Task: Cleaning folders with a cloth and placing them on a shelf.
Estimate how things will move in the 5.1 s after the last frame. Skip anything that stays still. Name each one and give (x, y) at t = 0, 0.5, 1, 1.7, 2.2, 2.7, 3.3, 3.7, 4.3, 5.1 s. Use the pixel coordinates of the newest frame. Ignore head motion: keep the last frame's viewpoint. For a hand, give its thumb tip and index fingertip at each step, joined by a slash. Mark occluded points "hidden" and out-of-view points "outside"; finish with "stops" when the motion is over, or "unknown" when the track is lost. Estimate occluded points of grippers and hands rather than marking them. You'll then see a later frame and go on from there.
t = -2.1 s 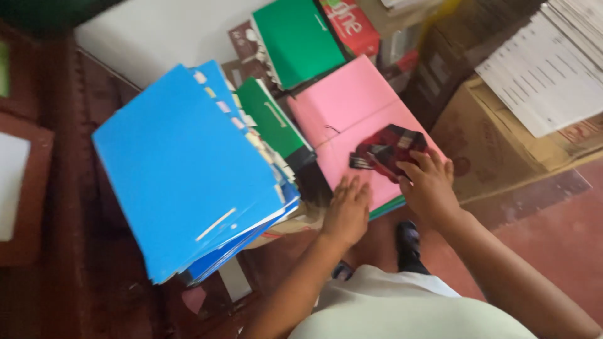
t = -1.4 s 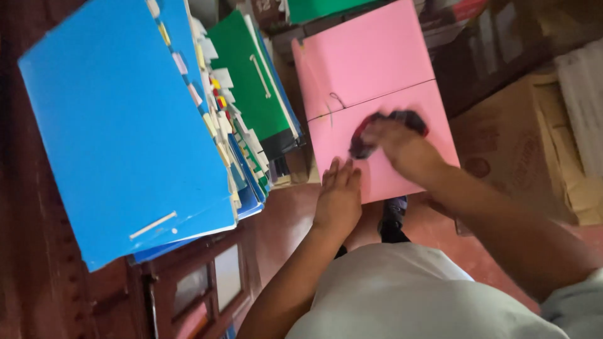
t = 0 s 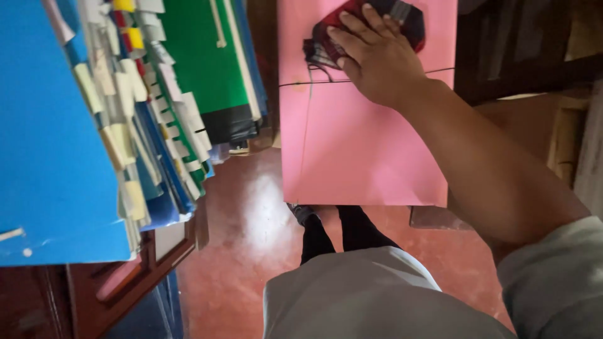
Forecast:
red and black plaid cloth: (367, 31) (338, 38) (355, 46) (353, 29) (330, 77) (378, 132) (358, 174) (395, 168) (441, 51) (344, 15)
right hand: (345, 60)/(336, 30) (313, 61)/(308, 24) (342, 72)/(327, 45) (321, 48)/(313, 26) (314, 117)/(305, 110) (365, 167)/(345, 145) (338, 205)/(325, 188) (376, 200)/(358, 171) (457, 73)/(442, 41) (323, 45)/(306, 32)

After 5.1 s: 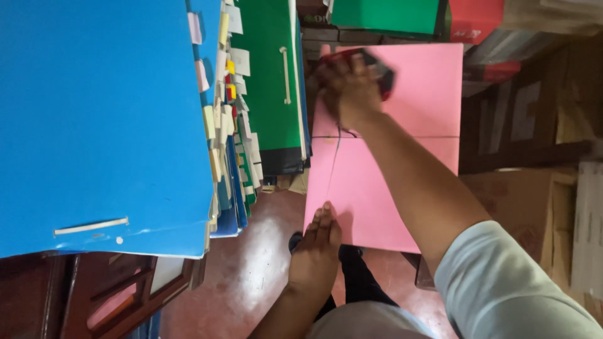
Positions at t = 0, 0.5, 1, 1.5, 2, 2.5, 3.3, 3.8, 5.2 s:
red and black plaid cloth: (356, 75) (379, 187) (426, 118) (424, 114) (367, 93) (385, 68) (374, 133) (398, 182) (135, 181)
left hand: (329, 237)/(332, 217) (335, 238)/(335, 219) (339, 231)/(334, 214) (328, 231)/(330, 211) (343, 233)/(335, 209) (329, 229)/(333, 202) (332, 218)/(333, 203) (331, 217)/(331, 209) outside
right hand: (334, 100)/(318, 85) (362, 223)/(353, 198) (417, 150)/(431, 120) (410, 139)/(433, 110) (336, 122)/(337, 96) (375, 76)/(375, 57) (356, 147)/(367, 117) (385, 210)/(383, 185) (107, 299)/(63, 279)

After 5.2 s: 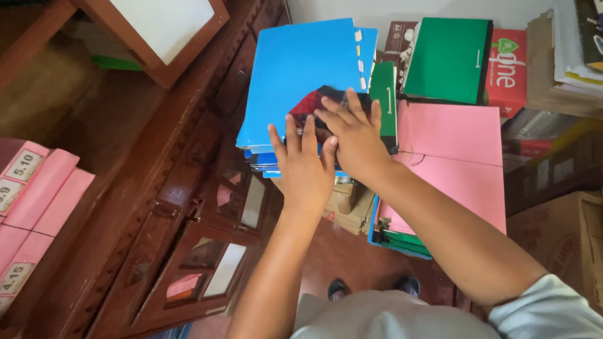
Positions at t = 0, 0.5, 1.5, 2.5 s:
pink folder with black cord: (447, 165) (447, 165) (453, 173) (472, 198)
left hand: (335, 137)/(309, 116) (412, 197)/(412, 184) (408, 215)/(390, 210) (435, 251)/(417, 252)
right hand: (324, 133)/(318, 112) (443, 176)/(450, 160) (518, 225)/(526, 232) (478, 252)/(493, 256)

